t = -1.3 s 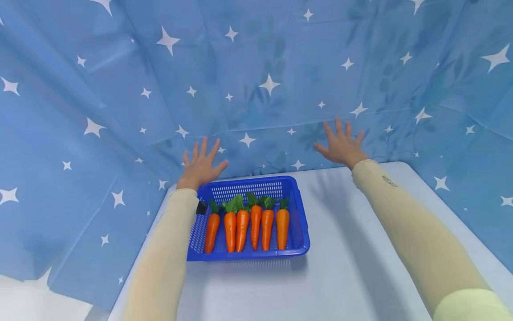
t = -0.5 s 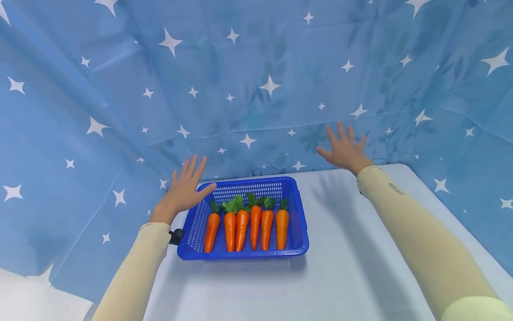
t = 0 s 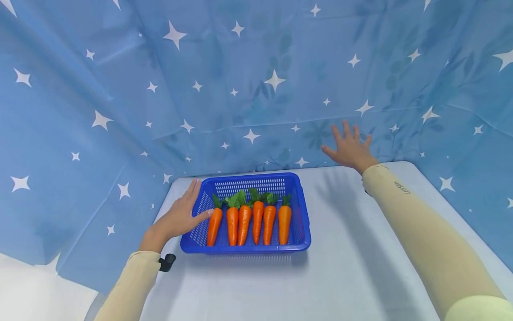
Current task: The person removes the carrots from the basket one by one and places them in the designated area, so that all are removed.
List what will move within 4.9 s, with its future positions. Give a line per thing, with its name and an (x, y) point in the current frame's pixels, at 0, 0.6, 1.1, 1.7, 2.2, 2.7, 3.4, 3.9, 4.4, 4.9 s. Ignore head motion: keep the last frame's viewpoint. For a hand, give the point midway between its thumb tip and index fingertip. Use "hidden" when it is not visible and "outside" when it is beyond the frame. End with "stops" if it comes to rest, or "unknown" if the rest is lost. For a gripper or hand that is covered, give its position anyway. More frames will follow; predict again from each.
left hand: (209, 198) (206, 222) stops

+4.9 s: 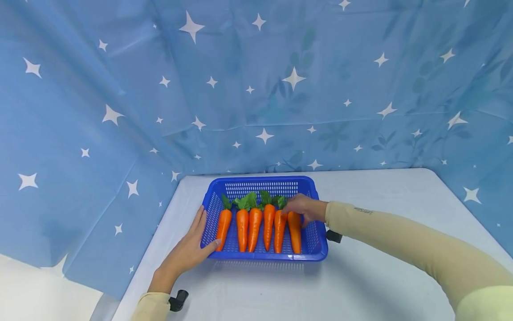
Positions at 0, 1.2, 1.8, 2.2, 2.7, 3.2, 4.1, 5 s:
light orange toy carrot: (295, 229) (291, 230) (289, 227) (288, 222) (297, 212) (314, 203) (333, 210) (329, 228)
right hand: (290, 210) (291, 217) (289, 213) (289, 206) (298, 194) (316, 183) (334, 194) (329, 211)

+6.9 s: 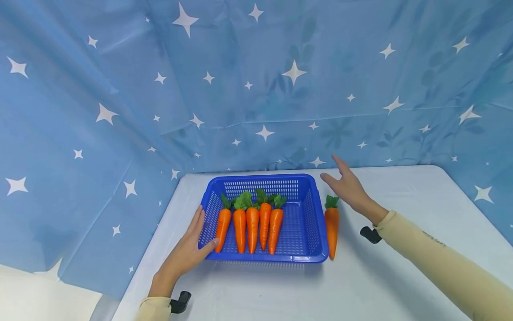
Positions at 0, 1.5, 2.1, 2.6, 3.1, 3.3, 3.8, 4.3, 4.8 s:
orange toy carrot: (275, 227) (275, 227) (275, 227) (275, 227) (272, 228) (272, 229) (273, 228) (270, 220) (275, 205)
right hand: (332, 164) (285, 167) (274, 188) (273, 201) (271, 212) (272, 212) (274, 212) (273, 204) (279, 187)

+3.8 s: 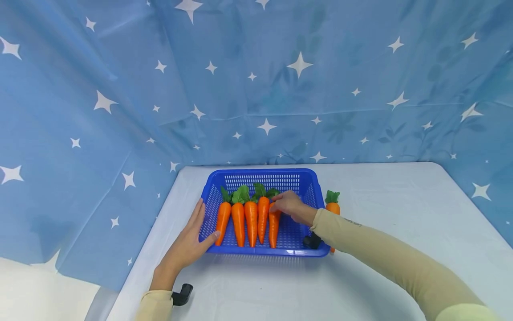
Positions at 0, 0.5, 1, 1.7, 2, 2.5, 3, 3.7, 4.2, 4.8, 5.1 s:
orange toy carrot: (274, 223) (272, 216) (278, 201) (308, 193) (324, 193) (348, 201) (359, 216) (355, 225) stops
right hand: (275, 207) (274, 198) (281, 182) (308, 173) (324, 174) (345, 181) (353, 197) (348, 205) (353, 197) (355, 169) (340, 159)

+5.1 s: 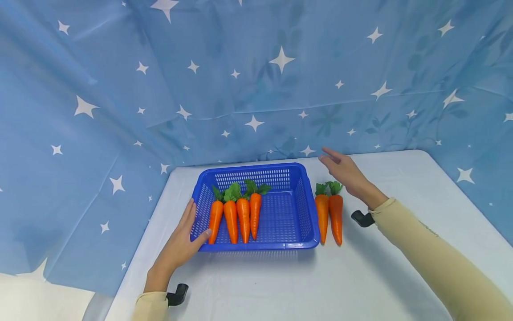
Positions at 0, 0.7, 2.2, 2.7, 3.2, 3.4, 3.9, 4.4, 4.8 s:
orange toy carrot: (255, 212) (255, 212) (255, 212) (255, 214) (256, 214) (256, 214) (256, 214) (255, 210) (259, 203)
right hand: (326, 152) (289, 147) (253, 186) (249, 195) (251, 201) (253, 202) (253, 201) (254, 198) (258, 189)

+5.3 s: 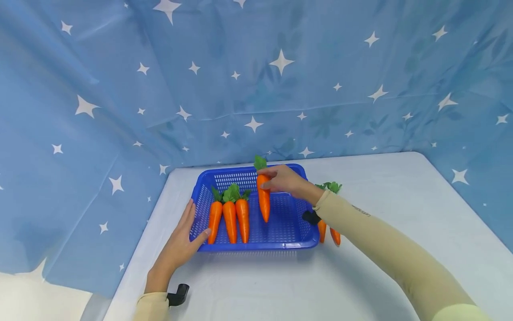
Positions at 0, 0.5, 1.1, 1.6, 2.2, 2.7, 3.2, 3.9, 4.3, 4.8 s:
orange toy carrot: (264, 193) (276, 187) (306, 183) (334, 187) (352, 210) (351, 213) (345, 213) stops
right hand: (263, 180) (275, 173) (306, 169) (336, 174) (353, 196) (350, 200) (353, 193) (321, 149) (286, 148) (260, 166)

